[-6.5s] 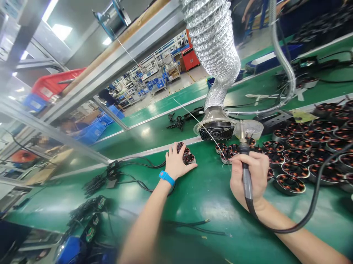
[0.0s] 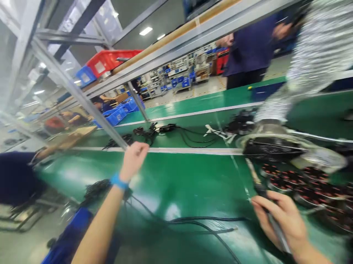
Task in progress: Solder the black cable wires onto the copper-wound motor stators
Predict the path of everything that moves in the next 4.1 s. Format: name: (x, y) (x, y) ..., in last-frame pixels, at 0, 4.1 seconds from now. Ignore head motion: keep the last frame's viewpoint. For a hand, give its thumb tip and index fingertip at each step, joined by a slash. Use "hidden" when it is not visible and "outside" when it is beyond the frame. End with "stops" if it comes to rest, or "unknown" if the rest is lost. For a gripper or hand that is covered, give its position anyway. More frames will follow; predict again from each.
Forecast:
gray soldering iron: (269, 213) (292, 218)
black cable harness with stripped ends: (182, 221) (176, 193)
left hand: (150, 150)/(154, 148) (172, 188)/(174, 182)
right hand: (259, 200)/(253, 199) (279, 212)/(271, 200)

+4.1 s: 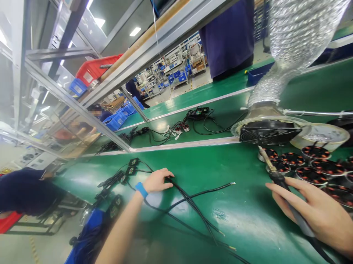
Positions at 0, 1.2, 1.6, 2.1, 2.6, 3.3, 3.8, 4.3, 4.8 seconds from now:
gray soldering iron: (288, 199) (312, 202) (306, 199) (290, 189) (284, 185) (281, 190) (278, 196) (275, 203) (293, 202)
thin solder wire: hidden (200, 140) (212, 141) (203, 155) (174, 155) (174, 155) (174, 155) (174, 155) (203, 150)
black cable harness with stripped ends: (178, 188) (179, 189) (182, 191) (181, 192) (178, 188) (176, 180) (181, 175) (180, 186) (176, 184)
left hand: (172, 184)/(174, 178) (249, 247)/(250, 226) outside/(270, 252) (235, 250)/(245, 240) (196, 210)/(201, 211) (201, 191)/(200, 188) (214, 183)/(212, 179) (227, 219)/(222, 213) (250, 182)/(237, 189)
right hand: (274, 195)/(268, 184) (295, 192)/(293, 188) (292, 189)/(287, 183) (287, 185)/(272, 175) (289, 186)/(268, 174) (274, 187)/(265, 178) unknown

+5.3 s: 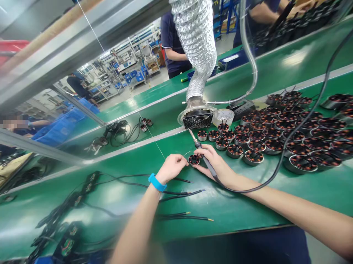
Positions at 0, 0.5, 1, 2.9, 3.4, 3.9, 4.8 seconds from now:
gray soldering iron: (206, 159) (208, 157) (205, 156) (194, 160) (192, 160) (190, 159) (192, 162)
thin solder wire: (155, 142) (161, 134) (157, 132) (151, 134) (147, 138) (148, 138) (153, 135)
copper-wound motor stator: (194, 159) (195, 160) (193, 160) (183, 164) (179, 166) (177, 166) (182, 162)
left hand: (187, 161)/(189, 167) (195, 149)/(192, 158) (199, 152)/(196, 157) (175, 161)/(175, 162) (174, 163)/(176, 163) (174, 163)/(174, 164) (182, 165)/(180, 169)
right hand: (196, 164)/(195, 153) (197, 164)/(198, 151) (196, 163)/(197, 150) (182, 166)/(181, 154) unknown

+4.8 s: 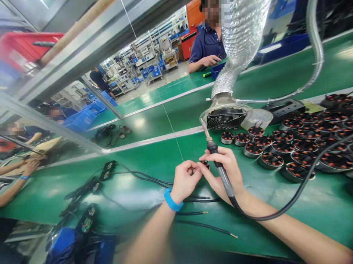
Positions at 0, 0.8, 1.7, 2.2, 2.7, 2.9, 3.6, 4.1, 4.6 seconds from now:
gray soldering iron: (220, 169) (216, 169) (253, 165) (246, 167) (241, 166) (239, 165) (240, 163) (247, 162) (241, 165)
thin solder wire: (173, 132) (167, 136) (168, 145) (168, 148) stops
left hand: (203, 169)/(200, 173) (203, 171)/(200, 174) (197, 168)/(196, 172) (195, 171)/(195, 176) stops
right hand: (201, 164)/(204, 159) (201, 166)/(201, 159) (230, 157)/(224, 164) (226, 162)/(221, 169) (222, 162)/(218, 169) (221, 161)/(216, 168) (220, 159)/(216, 167) (228, 155)/(221, 163) (223, 157)/(216, 160)

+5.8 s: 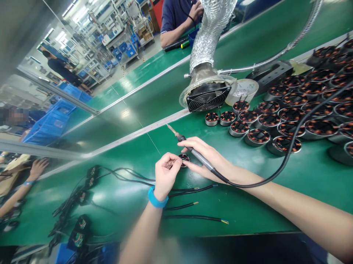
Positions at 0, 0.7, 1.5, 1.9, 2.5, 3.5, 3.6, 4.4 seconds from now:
gray soldering iron: (199, 155) (194, 164) (226, 156) (230, 153) (232, 152) (197, 160) (196, 160) (232, 147)
thin solder wire: (149, 136) (149, 132) (148, 133) (149, 133) (149, 134) (154, 122) (152, 123) (151, 129)
left hand: (182, 159)/(181, 163) (182, 160)/(181, 162) (181, 159)/(179, 163) (181, 159)/(179, 162) (181, 158)/(179, 162) (181, 160)/(184, 163) (181, 160)/(184, 163) (182, 154)/(184, 156)
right hand: (186, 161)/(178, 146) (189, 162)/(175, 158) (203, 153)/(200, 160) (206, 149)/(203, 156) (208, 147)/(203, 153) (189, 158)/(180, 152) (189, 159)/(178, 153) (206, 142)/(202, 145)

